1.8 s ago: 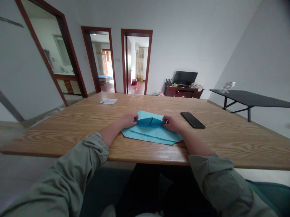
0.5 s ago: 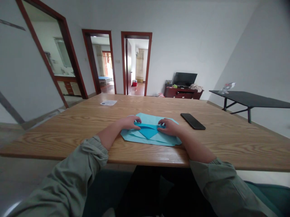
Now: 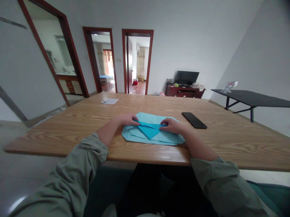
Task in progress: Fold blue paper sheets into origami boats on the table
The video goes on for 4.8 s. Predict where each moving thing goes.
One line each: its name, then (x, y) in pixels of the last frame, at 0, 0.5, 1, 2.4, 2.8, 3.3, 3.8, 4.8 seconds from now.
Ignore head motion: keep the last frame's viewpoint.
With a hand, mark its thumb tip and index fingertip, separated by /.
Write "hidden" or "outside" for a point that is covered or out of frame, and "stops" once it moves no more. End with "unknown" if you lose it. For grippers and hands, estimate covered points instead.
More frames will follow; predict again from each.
bright blue origami paper boat: (150, 130) (151, 130) (151, 114) (150, 122) stops
left hand: (140, 125)/(139, 123) (140, 124)/(139, 123) (139, 111)/(137, 109) (140, 126)/(140, 123) (140, 126)/(140, 122) (140, 126)/(141, 121) (140, 126)/(140, 121) (143, 122)/(143, 117)
right hand: (159, 128)/(160, 126) (161, 125)/(162, 124) (166, 114)/(164, 113) (161, 128)/(160, 123) (161, 127)/(160, 124) (161, 128)/(160, 122) (161, 128)/(159, 119) (160, 123)/(159, 120)

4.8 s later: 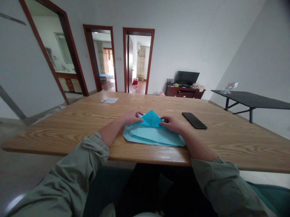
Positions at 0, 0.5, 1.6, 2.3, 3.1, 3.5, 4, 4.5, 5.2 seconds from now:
bright blue origami paper boat: (151, 120) (150, 120) (151, 119) (151, 116) (157, 106) (155, 103) (156, 106) (154, 105) (149, 122)
left hand: (143, 121)/(143, 116) (143, 119)/(145, 114) (144, 122)/(146, 118) (147, 110)/(151, 110) (157, 117)/(159, 108) (153, 113)/(154, 105) (155, 114)/(156, 105) (151, 115)/(155, 105) (141, 123)/(147, 117)
right hand: (160, 123)/(159, 120) (159, 121)/(159, 119) (160, 121)/(159, 118) (154, 122)/(153, 110) (156, 112)/(153, 111) (154, 112)/(152, 110) (155, 111)/(156, 105) (152, 114)/(153, 107) (157, 124)/(152, 118)

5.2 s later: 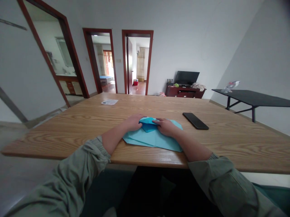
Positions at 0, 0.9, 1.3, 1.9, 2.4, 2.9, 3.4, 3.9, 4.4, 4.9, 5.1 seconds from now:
bright blue origami paper boat: (149, 124) (151, 128) (152, 129) (150, 113) (150, 116) (149, 116) (159, 112) (156, 114) (153, 119) (154, 121) (153, 121)
left hand: (141, 124)/(148, 119) (147, 124)/(149, 120) (150, 128)/(150, 125) (149, 113)/(150, 111) (150, 119)/(152, 116) (146, 108)/(153, 117) (157, 117)/(157, 108) (157, 119)/(156, 108) (149, 118)/(155, 111) (153, 119)/(152, 111) (154, 120)/(152, 113)
right hand: (158, 126)/(152, 120) (157, 125)/(155, 122) (156, 125)/(157, 120) (152, 129)/(147, 117) (154, 121)/(153, 112) (153, 125)/(150, 112) (157, 117)/(155, 109) (155, 121)/(152, 113) (160, 122)/(155, 109) (160, 123)/(153, 113) (158, 125)/(153, 113)

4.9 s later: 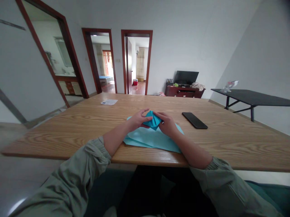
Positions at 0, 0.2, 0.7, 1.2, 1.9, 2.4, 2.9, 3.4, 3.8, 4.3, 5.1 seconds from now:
bright blue origami paper boat: (153, 120) (152, 121) (152, 121) (152, 126) (152, 126) (119, 107) (111, 107) stops
light blue creased paper sheet: (154, 134) (154, 134) (154, 134) (154, 134) (154, 134) (154, 134) (153, 132) (155, 133) (148, 127) (150, 118) (152, 129)
left hand: (152, 118)/(152, 110) (153, 120)/(152, 113) (152, 122)/(153, 120) (147, 125)/(148, 124) (142, 127)/(146, 124) (117, 110)/(119, 108) (135, 118)/(133, 115) (139, 117)/(137, 116) (137, 109)/(133, 107) (133, 105)/(129, 106) (139, 114)/(142, 109)
right hand: (160, 122)/(152, 112) (157, 124)/(152, 112) (154, 120)/(154, 120) (157, 123)/(156, 122) (162, 121)/(160, 119) (169, 118)/(170, 116) (173, 114)/(174, 115) (169, 118)/(168, 119) (171, 114)/(172, 115) (170, 114)/(170, 114) (147, 138)/(143, 128)

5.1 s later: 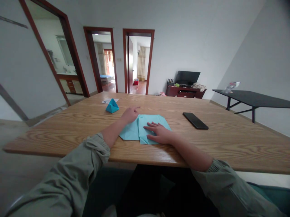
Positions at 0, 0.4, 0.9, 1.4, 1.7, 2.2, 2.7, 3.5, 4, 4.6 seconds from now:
light blue creased paper sheet: (153, 128) (153, 128) (153, 129) (152, 130) (151, 129) (152, 120) (151, 117) (157, 119) (152, 121) (149, 122)
left hand: (139, 114)/(143, 109) (147, 126)/(151, 126) (141, 124)/(142, 119) (144, 130)/(144, 119) (143, 131)/(145, 116) (145, 122)/(141, 109) (146, 116)/(146, 114) (144, 123)/(147, 109) (140, 119)/(144, 120) (143, 120)/(145, 119)
right hand: (148, 137)/(144, 127) (146, 139)/(144, 126) (144, 141)/(143, 127) (153, 125)/(150, 124) (162, 121)/(162, 120) (161, 119)/(160, 117) (159, 118)/(157, 117) (166, 116)/(164, 115) (169, 114)/(162, 116) (142, 124)/(142, 118)

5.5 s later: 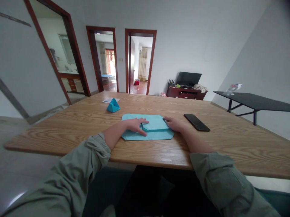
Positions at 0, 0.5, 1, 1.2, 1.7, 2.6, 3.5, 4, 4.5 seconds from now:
light blue creased paper sheet: (155, 123) (155, 121) (154, 120) (154, 120) (154, 119) (155, 125) (156, 119) (153, 112) (148, 107)
left hand: (145, 135)/(149, 122) (147, 126)/(149, 120) (145, 117)/(146, 118) (145, 115)/(145, 117) (146, 115)/(142, 106) (142, 121)/(147, 120) (158, 124)/(156, 117) (142, 104)/(139, 97) (156, 111)/(150, 99)
right hand: (165, 122)/(162, 119) (162, 119)/(160, 117) (163, 117)/(161, 117) (162, 117)/(161, 118) (163, 116)/(161, 117) (163, 121)/(161, 120) (155, 113)/(155, 114) (164, 109)/(163, 108) (148, 117)/(144, 108)

